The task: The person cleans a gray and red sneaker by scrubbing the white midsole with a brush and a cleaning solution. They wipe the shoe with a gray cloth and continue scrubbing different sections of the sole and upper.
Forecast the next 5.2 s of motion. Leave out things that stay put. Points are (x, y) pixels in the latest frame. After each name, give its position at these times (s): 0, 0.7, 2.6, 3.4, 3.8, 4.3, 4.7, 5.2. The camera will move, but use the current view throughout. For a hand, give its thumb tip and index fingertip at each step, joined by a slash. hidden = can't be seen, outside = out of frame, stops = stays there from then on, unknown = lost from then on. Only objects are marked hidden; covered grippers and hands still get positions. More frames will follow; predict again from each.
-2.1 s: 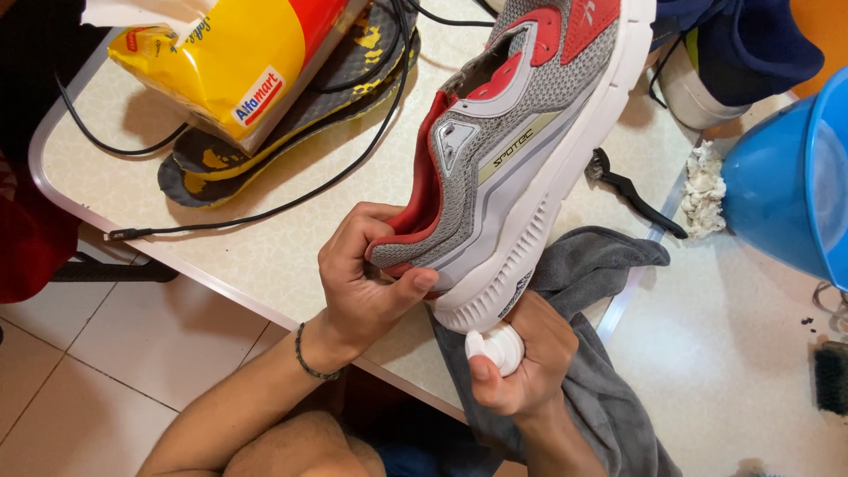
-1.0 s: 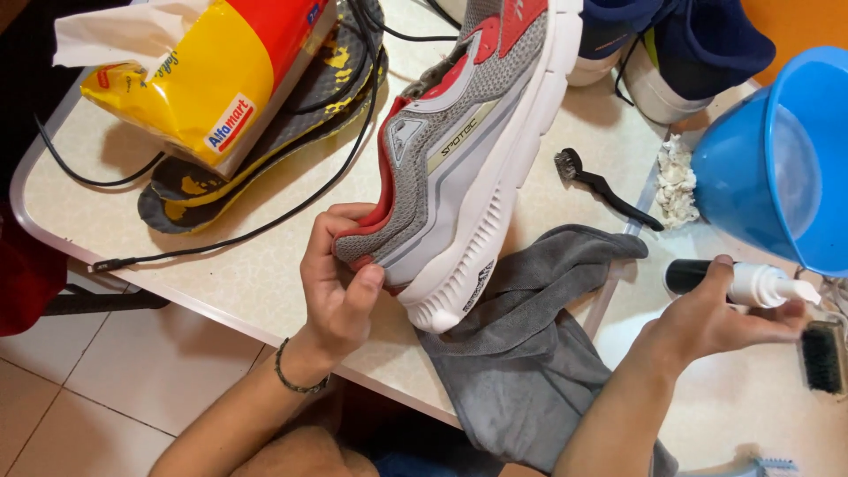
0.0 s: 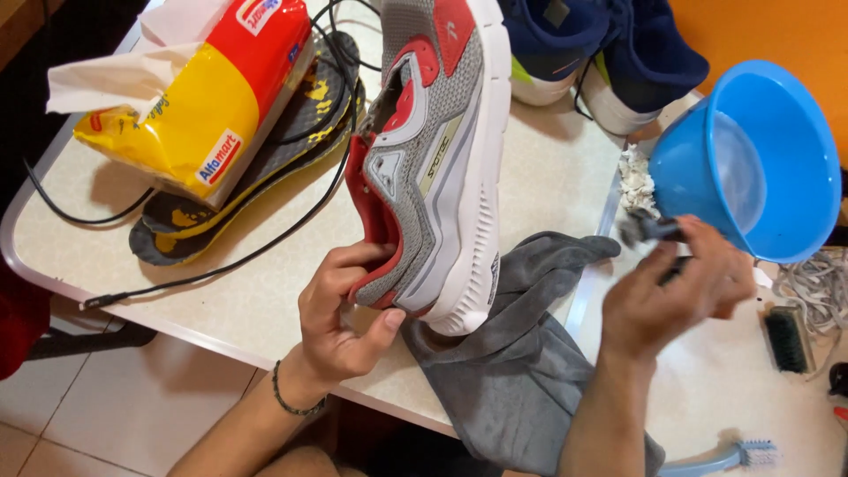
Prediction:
gray and red sneaker: (435, 159) (445, 165) (445, 166) (418, 123) (480, 142) (416, 216) (404, 224) (413, 224)
small black long-handled brush: (665, 238) (823, 161) outside (654, 315) (689, 293) (635, 296) (538, 343) (551, 274)
left hand: (396, 312)/(374, 284) (401, 319)/(383, 287) (397, 314)/(386, 283) (403, 274)/(365, 267) (431, 288)/(366, 217) (326, 290)/(310, 249) (340, 291)/(318, 271) (359, 298)/(334, 278)
right hand: (676, 241)/(682, 221) (781, 177)/(797, 162) outside (712, 244)/(633, 293) (702, 283)/(630, 295) (616, 294)/(588, 249) (508, 380)/(511, 325) (511, 313)/(524, 288)

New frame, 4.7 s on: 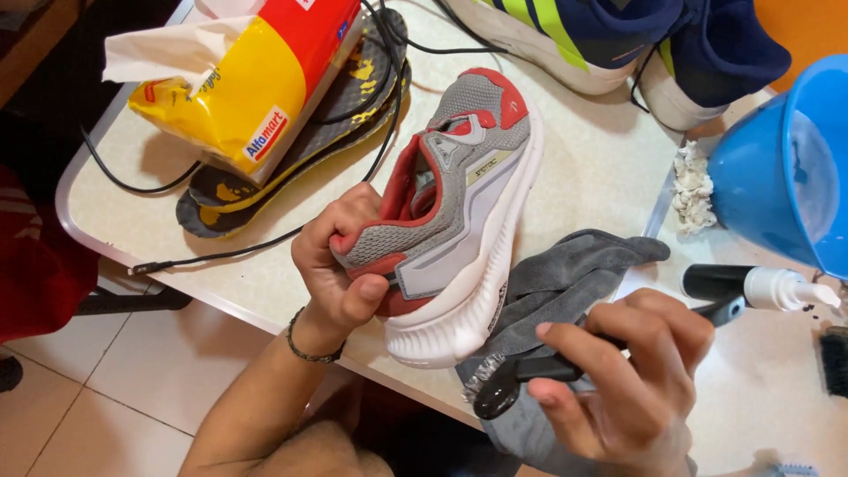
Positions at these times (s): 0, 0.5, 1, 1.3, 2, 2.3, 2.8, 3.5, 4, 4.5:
gray and red sneaker: (450, 212) (460, 213) (465, 214) (469, 219) (463, 222) (462, 221) (465, 222) (466, 208) (475, 212) (461, 204)
small black long-handled brush: (596, 351) (620, 283) (594, 337) (596, 335) (602, 304) (603, 298) (613, 340) (588, 346) (586, 332) (610, 334)
left hand: (382, 277)/(357, 254) (401, 286)/(373, 263) (399, 284)/(378, 267) (397, 287)/(376, 270) (392, 282)/(367, 265) (393, 282)/(370, 265) (393, 284)/(370, 267) (432, 308)/(393, 283) (444, 318)/(404, 287) (445, 308)/(401, 286)
right hand: (550, 383)/(553, 326) (555, 314)/(569, 287) (540, 357)/(545, 323) (548, 355)/(552, 319) (549, 326)/(556, 297) (552, 311)/(559, 284) (547, 360)/(550, 318) (508, 374)/(526, 336) (514, 357)/(537, 337) (504, 349)/(533, 332)

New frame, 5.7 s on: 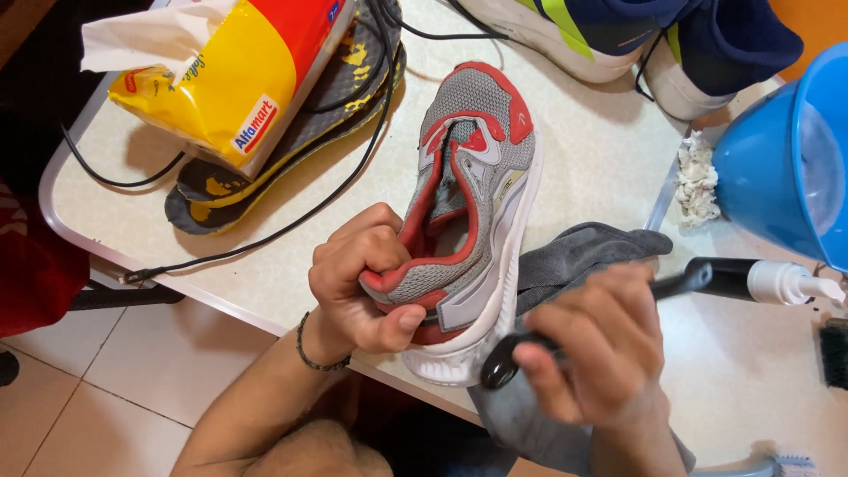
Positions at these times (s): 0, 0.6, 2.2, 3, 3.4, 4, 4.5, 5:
gray and red sneaker: (468, 219) (468, 218) (464, 215) (468, 216) (470, 214) (472, 216) (475, 235) (489, 256)
small black long-handled brush: (594, 322) (656, 295) (664, 373) (631, 393) (609, 350) (630, 351) (658, 273) (606, 343)
left hand: (422, 308)/(391, 283) (429, 303)/(391, 287) (422, 297)/(383, 286) (435, 312)/(394, 293) (449, 318)/(405, 295) (450, 315)/(405, 295) (427, 310)/(385, 296) (416, 310)/(388, 293)
right hand: (520, 358)/(528, 326) (557, 303)/(563, 319) (564, 373)/(571, 372) (536, 376)/(547, 371) (529, 340)/(541, 361) (539, 329)/(551, 357) (577, 273)/(581, 297) (538, 345)/(548, 347)

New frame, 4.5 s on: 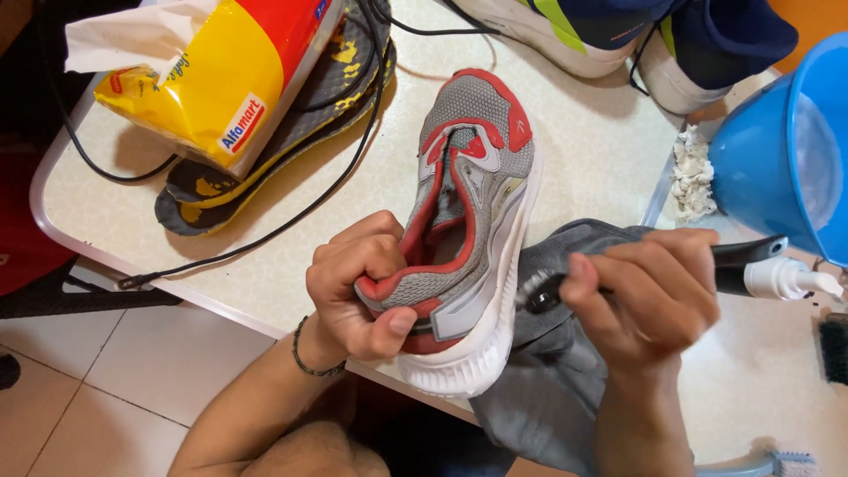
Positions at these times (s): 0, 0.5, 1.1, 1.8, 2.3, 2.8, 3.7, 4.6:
gray and red sneaker: (464, 232) (478, 253) (471, 253) (479, 266) (487, 269) (485, 269) (479, 263) (487, 265)
small black long-handled brush: (649, 268) (597, 340) (623, 329) (633, 341) (614, 322) (639, 341) (628, 280) (611, 339)
left hand: (415, 309)/(375, 295) (404, 308)/(378, 292) (388, 297)/(367, 284) (392, 294)/(382, 286) (401, 294)/(386, 285) (394, 294)/(387, 285) (383, 286)/(378, 281) (403, 297)/(382, 292)
right hand: (568, 269)/(573, 293) (528, 342)/(539, 344) (550, 314)/(550, 332) (557, 328)/(561, 330) (551, 338)/(550, 332) (566, 331)/(562, 333) (567, 278)/(567, 311) (542, 328)/(545, 355)

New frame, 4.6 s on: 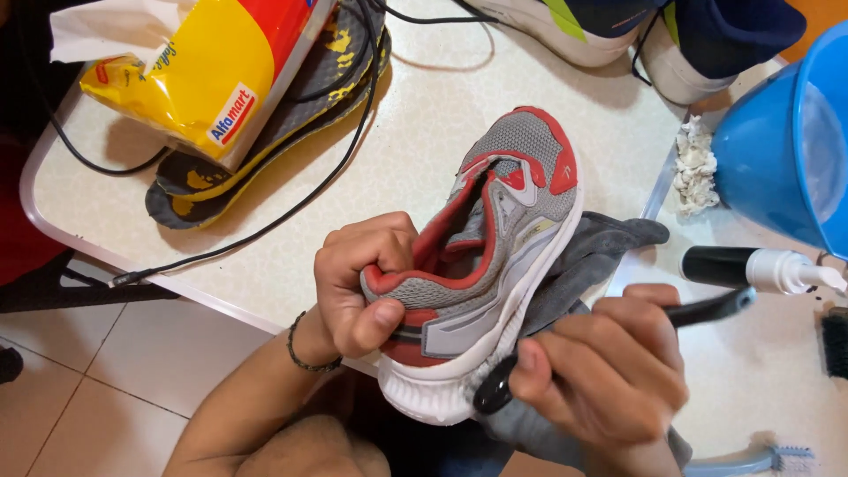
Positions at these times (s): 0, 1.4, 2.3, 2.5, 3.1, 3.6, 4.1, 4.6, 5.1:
small black long-handled brush: (607, 338) (655, 289) (640, 266) (614, 340) (638, 314) (577, 307) (630, 281) (610, 296) (595, 281)
left hand: (396, 295)/(377, 289) (369, 284)/(370, 280) (379, 288)/(366, 283) (382, 291)/(368, 285) (372, 285)/(370, 281) (386, 291)/(369, 282) (371, 280)/(368, 277) (383, 287)/(370, 282) (386, 283)/(373, 283)
right hand: (538, 326)/(541, 353) (579, 253)/(584, 292) (561, 255)/(565, 289) (541, 323)/(549, 343) (562, 293)/(562, 324) (518, 317)/(526, 330) (566, 261)/(567, 299) (538, 289)/(548, 318) (528, 279)/(546, 311)

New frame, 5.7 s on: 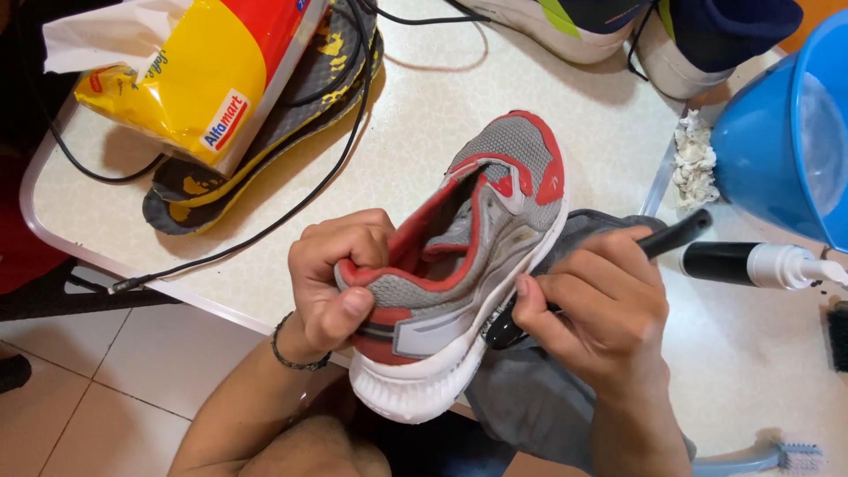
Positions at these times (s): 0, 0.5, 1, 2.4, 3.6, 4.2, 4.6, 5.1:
small black long-handled brush: (594, 276) (585, 285) (584, 312) (590, 359) (591, 350) (590, 338) (568, 334) (607, 311)
left hand: (363, 285)/(354, 286) (368, 291)/(359, 291) (374, 293)/(364, 292) (390, 293)/(374, 291) (387, 293)/(373, 291) (389, 299)/(377, 296) (386, 295)/(372, 294) (369, 286)/(369, 287)
right hand: (538, 266)/(548, 300) (526, 279)/(541, 318) (517, 308)/(529, 336) (509, 349)/(515, 371) (516, 340)/(521, 370) (501, 337)/(516, 367) (504, 326)/(518, 364) (537, 326)/(540, 316)

